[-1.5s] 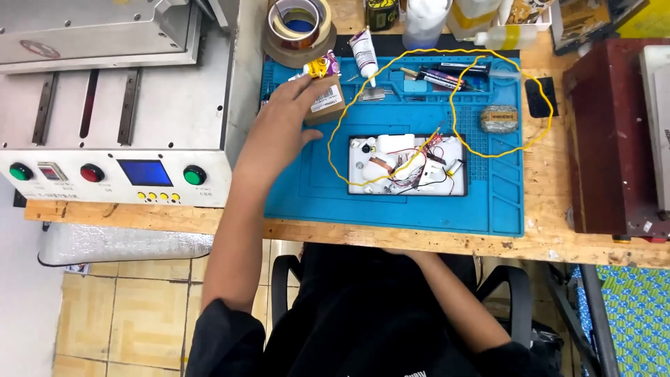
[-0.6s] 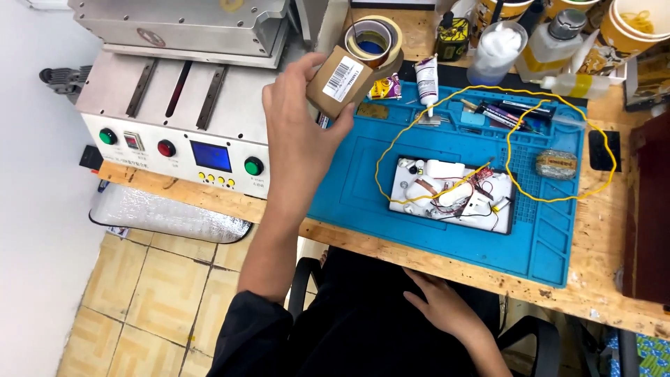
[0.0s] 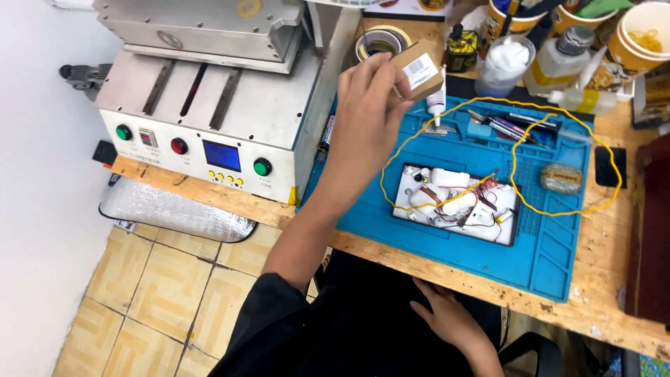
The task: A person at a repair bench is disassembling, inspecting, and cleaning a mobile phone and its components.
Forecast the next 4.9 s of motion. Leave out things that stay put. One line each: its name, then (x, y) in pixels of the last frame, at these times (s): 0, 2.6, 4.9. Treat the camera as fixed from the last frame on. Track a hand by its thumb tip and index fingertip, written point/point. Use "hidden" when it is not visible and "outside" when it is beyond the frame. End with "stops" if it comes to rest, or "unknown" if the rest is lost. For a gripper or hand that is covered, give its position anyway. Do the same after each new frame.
small cardboard box with barcode label: (416, 73) hidden (426, 38)
yellow wire: (513, 102) (513, 102) (416, 360)
right hand: (413, 303)/(414, 274) (517, 208)/(513, 199) outside/(478, 366)

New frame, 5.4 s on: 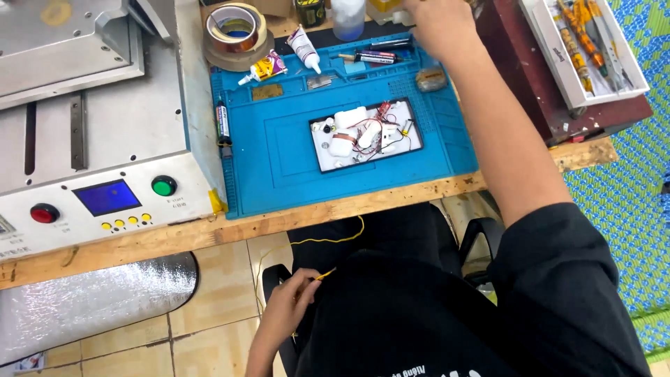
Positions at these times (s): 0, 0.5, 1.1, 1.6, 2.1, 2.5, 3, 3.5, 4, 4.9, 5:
yellow wire: (330, 240) (278, 268) (282, 263) (302, 257) (329, 249) (360, 241) (373, 158) (379, 155) (382, 148) (385, 164) (381, 168)
small squeeze bottle of yellow liquid: (420, 2) (418, 4) (452, 7) stops
left hand: (316, 284)/(320, 279) (277, 274)/(276, 269) (280, 270)/(279, 265) (274, 271)/(273, 266) (275, 272)/(274, 269) (352, 245)/(353, 235) (368, 161)/(371, 159) (375, 159)/(379, 155) (380, 150)/(379, 139) (380, 155)/(382, 150) (378, 157)/(380, 152)

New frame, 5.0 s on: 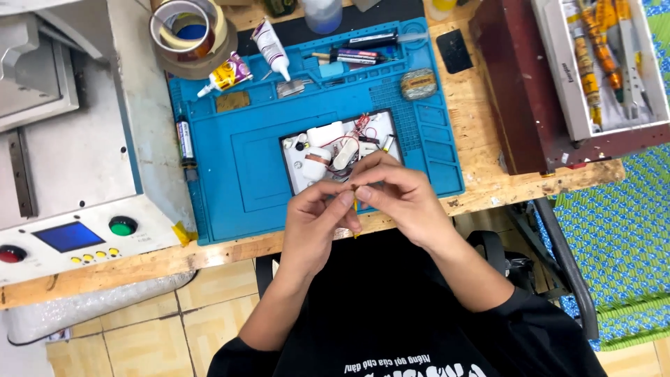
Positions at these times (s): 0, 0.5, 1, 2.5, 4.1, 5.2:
yellow wire: (355, 207) (362, 217) (350, 197) (375, 222) (386, 243) (363, 214)
left hand: (351, 196)/(354, 188) (357, 201)/(355, 195) (351, 195)/(353, 193) (352, 204)/(355, 198) (343, 223)/(345, 218) (307, 209)/(306, 209)
right hand: (357, 189)/(351, 182) (362, 200)/(355, 191) (360, 191)/(352, 189) (582, 20)/(612, 27) outside unknown

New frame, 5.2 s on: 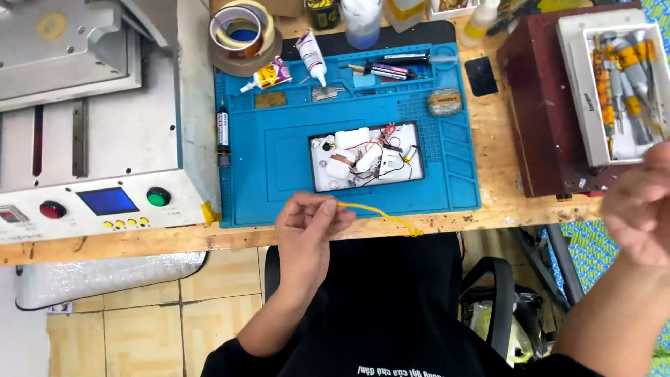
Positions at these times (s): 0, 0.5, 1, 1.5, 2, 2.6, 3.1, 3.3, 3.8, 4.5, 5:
yellow wire: (382, 214) (393, 176) (435, 217) (449, 207) (441, 176) (440, 169) (437, 167) stops
craft knife with orange taped handle: hidden (434, 160) (409, 115) (389, 109) (396, 209) (400, 191) (392, 207) (389, 208) (388, 209) (388, 205) (414, 210)
left hand: (330, 203)/(328, 204) (350, 182)/(346, 182) (380, 209)/(384, 203) (394, 211)/(392, 202) (376, 196)/(378, 193) (384, 211)/(379, 206) (380, 207)/(374, 206) stops

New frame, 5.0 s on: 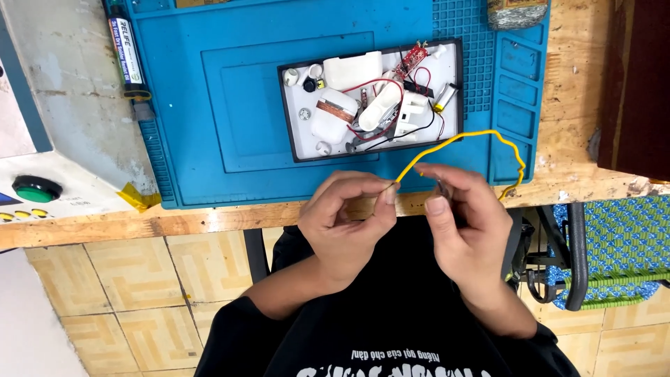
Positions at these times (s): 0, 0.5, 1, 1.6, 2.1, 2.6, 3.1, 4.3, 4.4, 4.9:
yellow wire: (490, 132) (526, 168) (499, 187) (532, 203) (588, 278) (595, 318) (467, 369) outside outside (373, 290)
craft knife with orange taped handle: (444, 192) (455, 181) (541, 254) (591, 296) outside hidden hidden hidden hidden hidden
shallow tray of earbud parts: (371, 101) (371, 101) (371, 101) (371, 101) (371, 101) (371, 101) (354, 101) (202, 148) (222, 141) (222, 141)
left hand: (395, 185)/(387, 186) (402, 191)/(393, 188) (346, 183)/(340, 183) (368, 181)/(364, 185) (380, 200)/(380, 199) (387, 212)/(386, 210) (399, 244)/(400, 241) (333, 280)/(332, 275) (303, 250)/(301, 249) unknown
right hand: (437, 185)/(430, 161) (426, 178)/(424, 171) (581, 270)/(567, 269) (574, 284)/(582, 313) outside outside (378, 164)/(325, 68) (230, 186)/(258, 142) (334, 267)/(318, 249) (418, 260)/(406, 262)

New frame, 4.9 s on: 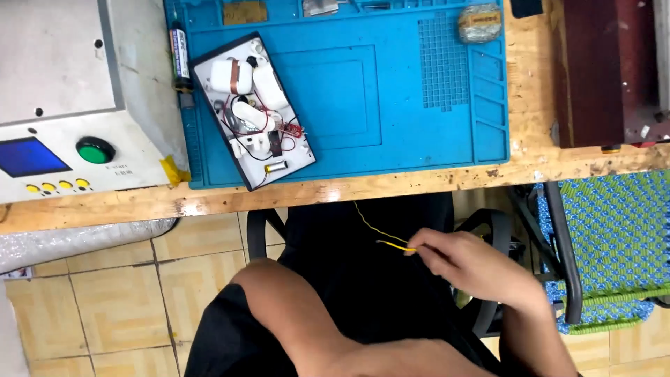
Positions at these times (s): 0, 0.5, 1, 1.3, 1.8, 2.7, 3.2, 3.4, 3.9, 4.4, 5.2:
yellow wire: (389, 239) (378, 228) (444, 224) (454, 248) stops
smartphone in yellow case: hidden hidden hidden hidden (433, 62) (415, 80) (523, 113) (511, 134) (431, 106) (463, 118) (463, 118)
white paper receipt: hidden hidden hidden hidden (455, 167) (455, 167) (455, 167) (455, 167) (409, 146) (501, 217) (489, 242)
steel wool ball with label: (479, 23) (479, 23) (479, 23) (479, 23) (479, 23) (493, 10) (501, 22) (504, 29) stops
right hand: (422, 249)/(410, 254) (387, 233)/(381, 232) (389, 232)/(387, 220) (415, 300)/(397, 284) (495, 118)/(473, 145) (427, 120)/(438, 47) (462, 148)/(544, 118) (465, 162)/(532, 133) (402, 134)/(461, 103) (448, 141)/(431, 110) (511, 163)/(522, 130)

